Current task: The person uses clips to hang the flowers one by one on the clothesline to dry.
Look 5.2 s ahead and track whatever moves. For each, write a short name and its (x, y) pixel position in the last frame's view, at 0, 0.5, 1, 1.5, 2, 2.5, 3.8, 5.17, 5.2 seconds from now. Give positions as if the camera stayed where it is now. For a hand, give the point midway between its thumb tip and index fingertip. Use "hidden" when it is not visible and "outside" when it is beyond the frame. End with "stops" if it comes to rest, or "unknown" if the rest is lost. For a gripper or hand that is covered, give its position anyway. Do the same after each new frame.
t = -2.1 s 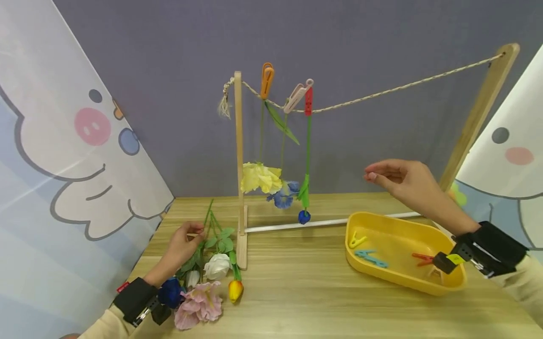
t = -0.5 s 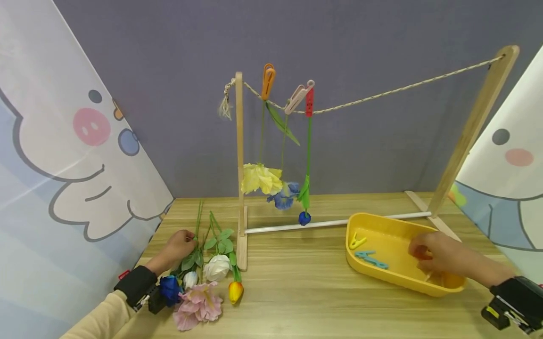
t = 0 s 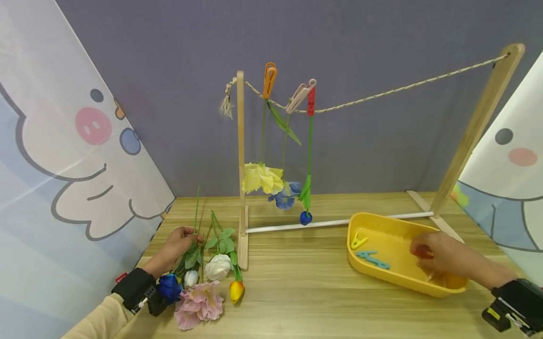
pale blue tulip: (194, 252) (189, 243) (185, 233) (179, 216) (174, 203) (199, 200) (320, 188) (325, 184) (325, 184)
red clothespin: (423, 250) (412, 242) (396, 222) (381, 206) (373, 197) (365, 175) (348, 104) (327, 101) (327, 101)
blue rose with dark leaves: (173, 281) (180, 275) (184, 265) (191, 253) (196, 265) (204, 277) stops
left hand: (188, 237) (182, 227) (179, 212) (171, 201) (166, 192) (194, 184) (329, 183) (333, 172) (333, 172)
right hand: (421, 265) (409, 250) (395, 230) (382, 214) (376, 205) (371, 176) (354, 91) (330, 85) (330, 86)

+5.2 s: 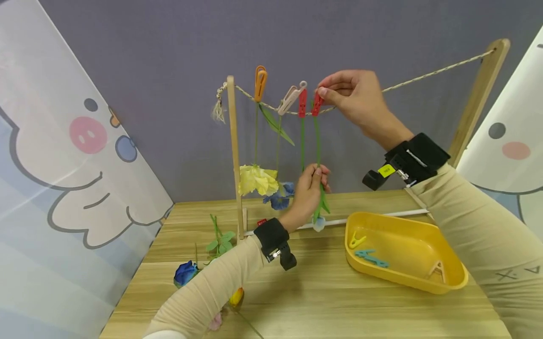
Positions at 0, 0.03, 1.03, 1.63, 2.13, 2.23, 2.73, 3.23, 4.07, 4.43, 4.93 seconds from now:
pale blue tulip: (320, 184) (320, 184) (318, 171) stops
beige clothespin: (438, 270) (438, 270) (438, 270) (438, 270) (438, 270) (438, 270) (438, 270) (438, 270) (431, 267) (423, 267) (401, 257)
left hand: (327, 171) (327, 171) (321, 165) (298, 187) (258, 199) (249, 201) (215, 219) (191, 235) (185, 257) (191, 261) (198, 256)
right hand: (320, 86) (319, 87) (321, 86) (350, 110) (370, 160) (373, 168) (382, 202) (397, 229) (436, 277) (428, 272) (405, 266)

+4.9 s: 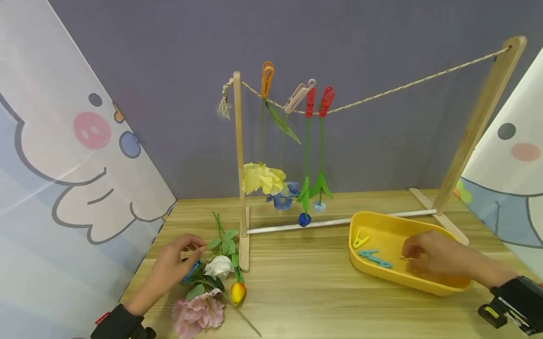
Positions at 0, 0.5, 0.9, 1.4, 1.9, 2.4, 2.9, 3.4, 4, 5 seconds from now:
blue rose with dark leaves: (210, 284) (210, 284) (197, 275) (200, 281) (192, 276) (216, 267) (245, 256) (278, 243) (320, 222) (344, 189)
beige clothespin: (408, 260) (409, 261) (409, 260) (407, 259) (404, 252) (399, 237) (385, 214) (372, 187) (373, 144) (353, 91)
left hand: (201, 255) (238, 308) (244, 319) (255, 320) (250, 289) (252, 262) (270, 226) (300, 200) (334, 172) (348, 126)
right hand: (412, 268) (416, 274) (414, 274) (412, 273) (405, 263) (399, 247) (383, 221) (374, 189) (377, 139) (362, 72)

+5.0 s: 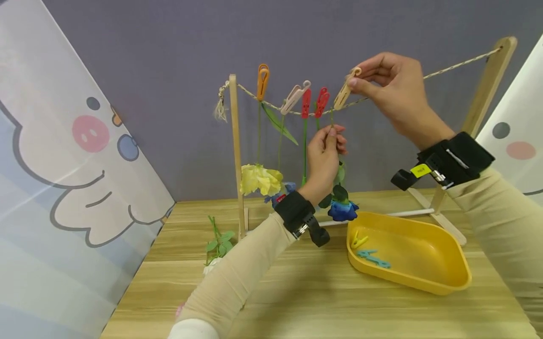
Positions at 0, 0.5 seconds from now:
right hand: (355, 73) (343, 82)

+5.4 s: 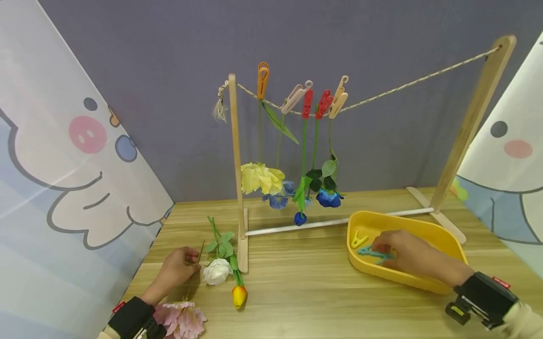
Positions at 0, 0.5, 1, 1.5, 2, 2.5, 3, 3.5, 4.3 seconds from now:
large pink flower: (182, 315) (182, 311) (185, 310) (190, 299) (212, 294) (247, 277) (299, 251) (337, 221) (362, 195)
teal clothespin: (380, 254) (378, 254) (389, 250) (397, 240) (388, 224) (386, 218) (381, 182) (375, 140) (368, 90)
left hand: (193, 267) (193, 264) (198, 261) (196, 243) (217, 233) (252, 222) (312, 200) (347, 170) (367, 137)
right hand: (380, 265) (375, 264) (385, 258) (392, 246) (386, 227) (384, 216) (382, 174) (382, 122) (376, 66)

